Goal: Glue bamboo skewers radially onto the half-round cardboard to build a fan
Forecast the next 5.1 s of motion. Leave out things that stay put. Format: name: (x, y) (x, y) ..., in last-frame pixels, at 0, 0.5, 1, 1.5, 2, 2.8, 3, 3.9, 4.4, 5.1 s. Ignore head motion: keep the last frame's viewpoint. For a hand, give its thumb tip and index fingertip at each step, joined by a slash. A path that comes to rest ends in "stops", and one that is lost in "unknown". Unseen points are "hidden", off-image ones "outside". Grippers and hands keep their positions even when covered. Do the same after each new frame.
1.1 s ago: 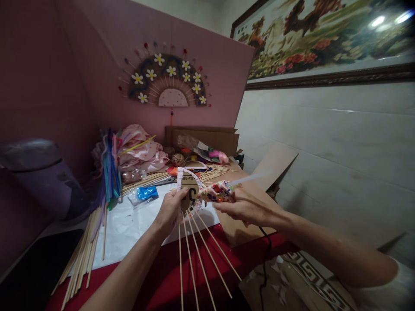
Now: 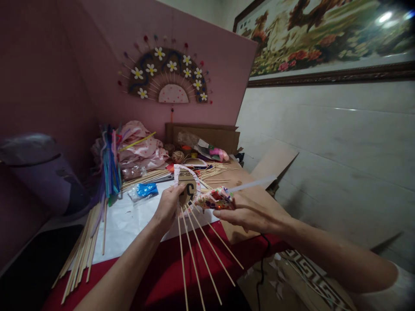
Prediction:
half-round cardboard fan base with skewer ribs: (186, 187) (187, 187) (187, 187) (186, 186) (186, 186) (187, 187) (187, 186) (187, 188) (184, 188) (168, 181)
floral patterned hot glue gun: (217, 199) (218, 197) (220, 195) (221, 194) (220, 193) (217, 196) (217, 196) (226, 185) (240, 174) (246, 189)
left hand: (189, 185)/(191, 188) (190, 185)/(191, 188) (190, 184)/(191, 189) (189, 185)/(191, 189) (190, 185)/(192, 190) (190, 185)/(193, 190) (190, 185)/(193, 189) (189, 186)/(192, 189) (185, 186)/(188, 187) (165, 179)/(169, 176)
right hand: (213, 211)/(216, 214) (213, 210)/(222, 215) (216, 207)/(220, 213) (216, 205)/(226, 212) (214, 206)/(228, 213) (211, 208)/(221, 213) (211, 207)/(223, 213) (220, 196)/(230, 208) (236, 183)/(233, 185) (217, 190)/(216, 192)

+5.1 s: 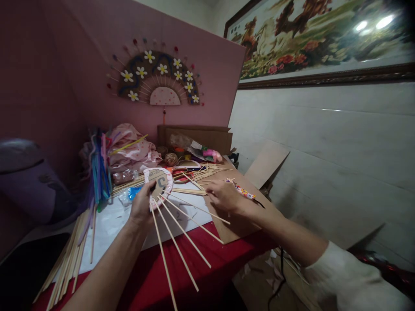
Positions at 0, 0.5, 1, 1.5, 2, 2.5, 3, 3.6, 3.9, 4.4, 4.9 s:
half-round cardboard fan base with skewer ribs: (159, 185) (154, 184) (154, 183) (163, 187) (163, 188) (163, 188) (166, 189) (167, 188) stops
bamboo skewer: hidden hidden (198, 167) (210, 173) (205, 177) (202, 179) (192, 196) (195, 200) stops
left hand: (157, 182)/(161, 180) (152, 182)/(155, 178) (151, 181)/(155, 178) (161, 184)/(166, 182) (162, 185)/(167, 183) (163, 185)/(168, 184) (166, 186)/(172, 185) (167, 186)/(173, 185) (166, 186)/(172, 185) (171, 187)/(172, 187) (172, 193)/(172, 189)
right hand: (210, 192)/(209, 193) (194, 193)/(193, 196) (199, 178)/(198, 177) (200, 179)/(204, 181) (197, 184)/(199, 185) (198, 187)/(201, 188) (206, 200)/(206, 204) (213, 205)/(211, 208) (213, 206)/(210, 208) stops

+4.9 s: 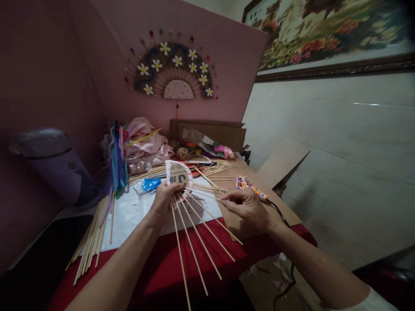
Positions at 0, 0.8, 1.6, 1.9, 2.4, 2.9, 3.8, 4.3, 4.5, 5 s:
bamboo skewer: (207, 195) (211, 188) (210, 192) stops
left hand: (184, 185)/(184, 181) (180, 181)/(180, 178) (171, 176)/(176, 175) (172, 176)/(176, 175) (171, 177)/(176, 174) (171, 177)/(176, 174) (170, 178)/(176, 176) (171, 178)/(177, 176) (171, 178)/(177, 176) (177, 182)/(179, 180)
right hand: (224, 202)/(220, 206) (201, 191)/(195, 181) (197, 191)/(194, 188) stops

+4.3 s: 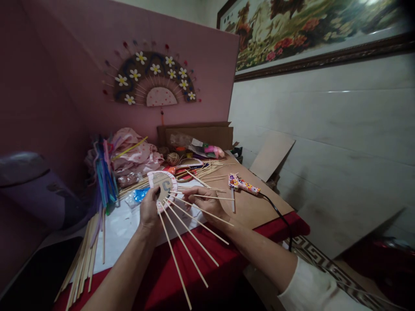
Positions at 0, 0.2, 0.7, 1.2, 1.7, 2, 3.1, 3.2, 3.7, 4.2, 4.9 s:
left hand: (161, 186)/(167, 183) (161, 186)/(167, 183) (167, 190)/(168, 187) (167, 189)/(169, 185) (163, 187)/(167, 183) (162, 187)/(166, 182) (171, 193)/(171, 189) stops
right hand: (187, 197)/(184, 195) (187, 197)/(184, 194) (188, 196)/(184, 195) (188, 196)/(184, 194) (187, 201)/(184, 185) (187, 200)/(182, 188) (190, 195)/(182, 195) stops

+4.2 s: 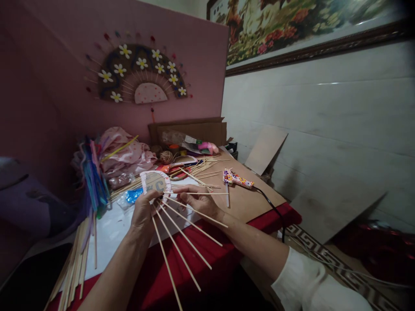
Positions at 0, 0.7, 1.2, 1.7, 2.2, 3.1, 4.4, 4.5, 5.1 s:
half-round cardboard fan base with skewer ribs: (156, 186) (156, 184) (155, 185) (156, 186) (155, 186) (156, 186) (150, 182) (144, 181) (135, 186)
bamboo skewer: (196, 194) (195, 192) (194, 194) (195, 194) (194, 193) (195, 192) (190, 193) (185, 189) (179, 199)
left hand: (162, 194)/(162, 190) (162, 193)/(161, 188) (162, 193)/(160, 188) (161, 194)/(161, 189) (161, 194)/(160, 189) (162, 193)/(161, 189) (156, 192)/(154, 187) (151, 192)/(148, 186) (143, 191)/(138, 188)
right hand: (180, 195)/(173, 193) (180, 197)/(172, 192) (178, 199)/(172, 192) (178, 199)/(172, 194) (178, 198)/(172, 193) (179, 197)/(172, 193) (181, 198)/(177, 188) (181, 199)/(177, 194) (180, 206)/(177, 197)

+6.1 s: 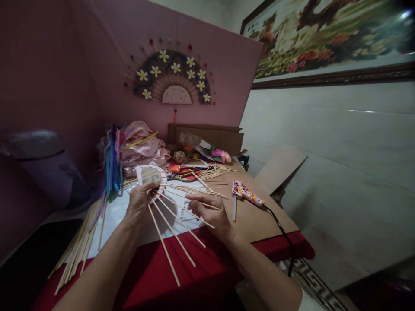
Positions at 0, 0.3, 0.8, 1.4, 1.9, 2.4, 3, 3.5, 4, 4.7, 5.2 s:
half-round cardboard fan base with skewer ribs: (152, 179) (152, 179) (152, 179) (150, 178) (149, 170) (163, 170) (176, 174) (176, 186) (182, 193) stops
bamboo skewer: (190, 198) (190, 197) (191, 198) (189, 197) (185, 191) (198, 193) (202, 213) (208, 227) (212, 231) (211, 225) (213, 228)
left hand: (158, 185)/(156, 182) (158, 185)/(156, 181) (159, 185)/(157, 182) (157, 184)/(153, 180) (156, 178)/(158, 178) (168, 180)/(169, 184) (174, 181)/(181, 186) (174, 182)/(179, 183) (180, 188)/(186, 190) (180, 187)/(187, 189) (179, 188)/(189, 189)
right hand: (191, 202)/(186, 198) (191, 202)/(187, 197) (191, 202)/(186, 198) (190, 205)/(189, 194) (195, 197)/(193, 191) (201, 187)/(193, 196) (193, 205)/(192, 209) (193, 204)/(193, 216) (190, 210)/(195, 218) (191, 209)/(196, 214) (190, 209)/(196, 214)

